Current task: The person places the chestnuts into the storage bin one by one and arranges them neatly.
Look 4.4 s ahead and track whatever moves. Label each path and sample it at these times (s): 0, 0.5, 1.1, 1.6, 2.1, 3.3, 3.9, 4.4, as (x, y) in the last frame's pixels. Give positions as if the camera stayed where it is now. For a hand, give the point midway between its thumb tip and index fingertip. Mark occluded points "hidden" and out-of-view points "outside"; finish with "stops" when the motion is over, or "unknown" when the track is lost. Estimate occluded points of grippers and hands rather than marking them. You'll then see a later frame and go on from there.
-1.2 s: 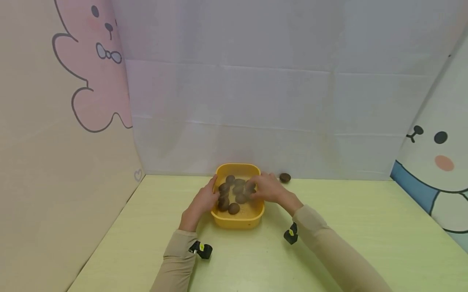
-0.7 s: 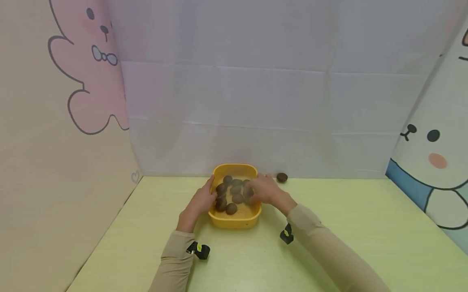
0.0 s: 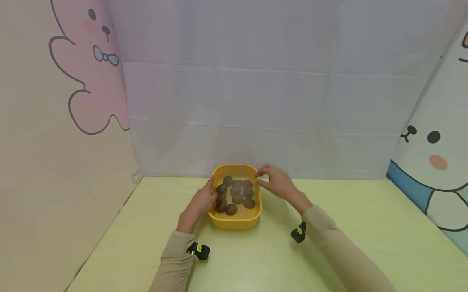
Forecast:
brown chestnut: hidden hidden (281, 178) (282, 177) (285, 178) (268, 175) (254, 189) (249, 195)
right hand: (255, 180) (269, 173) (281, 173) (282, 176) (282, 180) (266, 177) (251, 191) (246, 203)

